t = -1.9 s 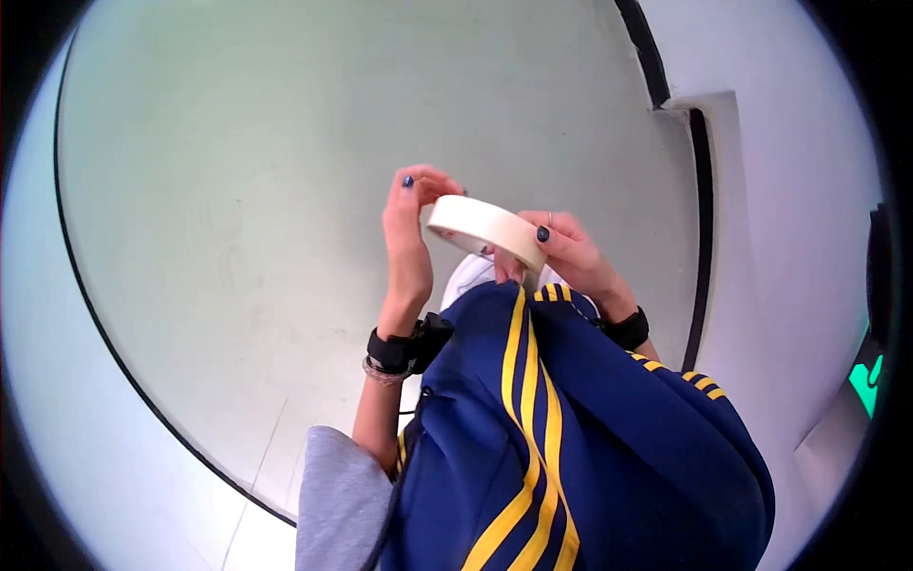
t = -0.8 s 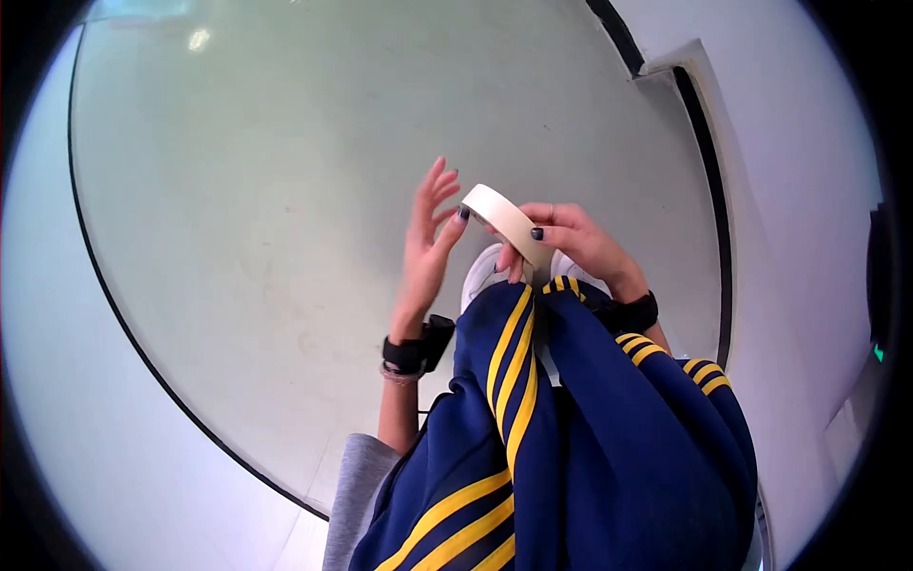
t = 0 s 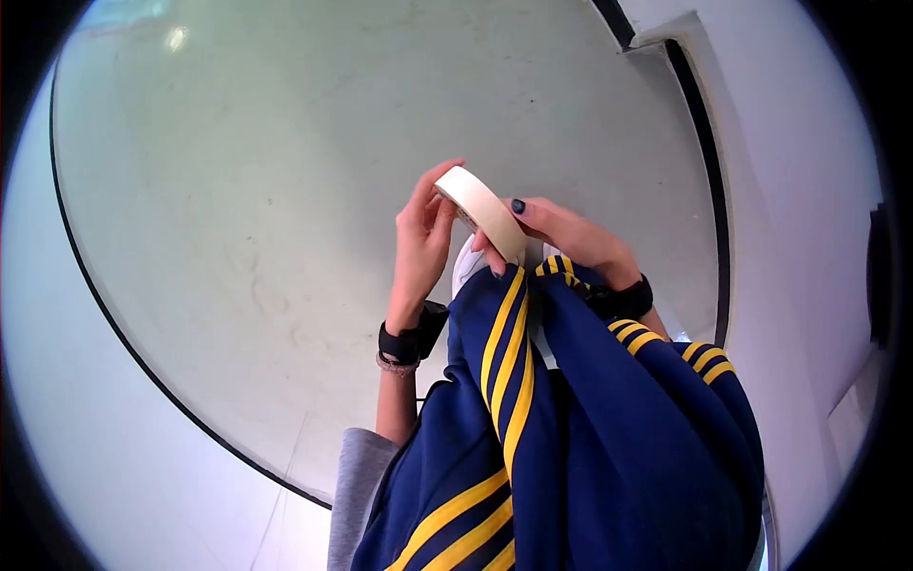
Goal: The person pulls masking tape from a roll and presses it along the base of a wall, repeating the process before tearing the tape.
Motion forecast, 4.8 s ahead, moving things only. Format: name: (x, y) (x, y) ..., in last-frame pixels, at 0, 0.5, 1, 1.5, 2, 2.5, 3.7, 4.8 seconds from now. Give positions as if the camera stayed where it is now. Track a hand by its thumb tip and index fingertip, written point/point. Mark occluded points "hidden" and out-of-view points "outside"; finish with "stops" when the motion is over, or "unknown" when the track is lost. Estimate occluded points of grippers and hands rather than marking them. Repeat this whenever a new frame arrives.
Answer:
roll of white masking tape: (481, 216) (485, 209) (492, 209) (487, 192) (489, 190) (491, 191) (520, 179) (501, 171)
left hand: (454, 191)/(460, 160) (455, 193)/(460, 161) (458, 191)/(464, 159) (455, 180)/(463, 150) (460, 178)/(465, 148) (461, 178)/(467, 147) (508, 203)/(512, 186) (492, 205)/(494, 193)
right hand: (507, 204)/(475, 244) (510, 191)/(495, 243) (515, 186)/(495, 237) (513, 168)/(486, 220) (521, 162)/(490, 214) (525, 161)/(496, 213) (520, 216)/(505, 213) (504, 215)/(488, 205)

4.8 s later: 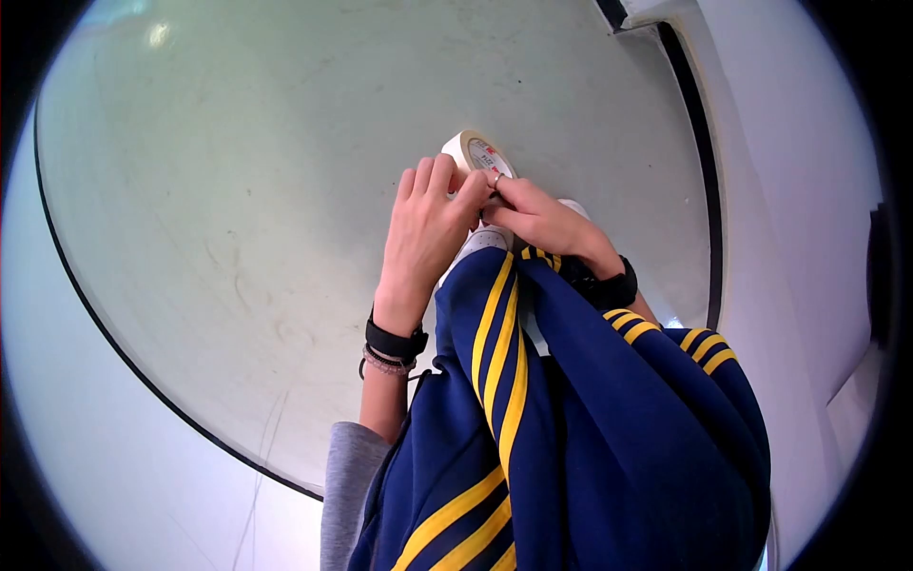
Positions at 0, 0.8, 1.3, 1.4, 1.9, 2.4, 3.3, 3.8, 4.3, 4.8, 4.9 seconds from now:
roll of white masking tape: (478, 161) (477, 160) (496, 212) (495, 233) (462, 220) (474, 235) (295, 276) (238, 266) (216, 247) (191, 245) (174, 200)
left hand: (471, 198)/(472, 185) (467, 191)/(464, 172) (469, 215)/(460, 207) (433, 224)/(418, 225) (358, 245)/(350, 257) (388, 214)/(391, 224) (248, 276)/(255, 290) (185, 296)/(182, 300) (187, 278)/(189, 292) (168, 308)/(155, 311) (151, 270)/(142, 267)
right hand: (483, 208)/(466, 198) (473, 199)/(464, 198) (504, 254)/(487, 218) (531, 272)/(503, 234) (491, 272)/(476, 226) (492, 285)/(473, 228) (309, 345)/(328, 272) (259, 281)/(276, 239) (234, 261)/(241, 241) (196, 255)/(216, 239) (171, 204)/(194, 196)

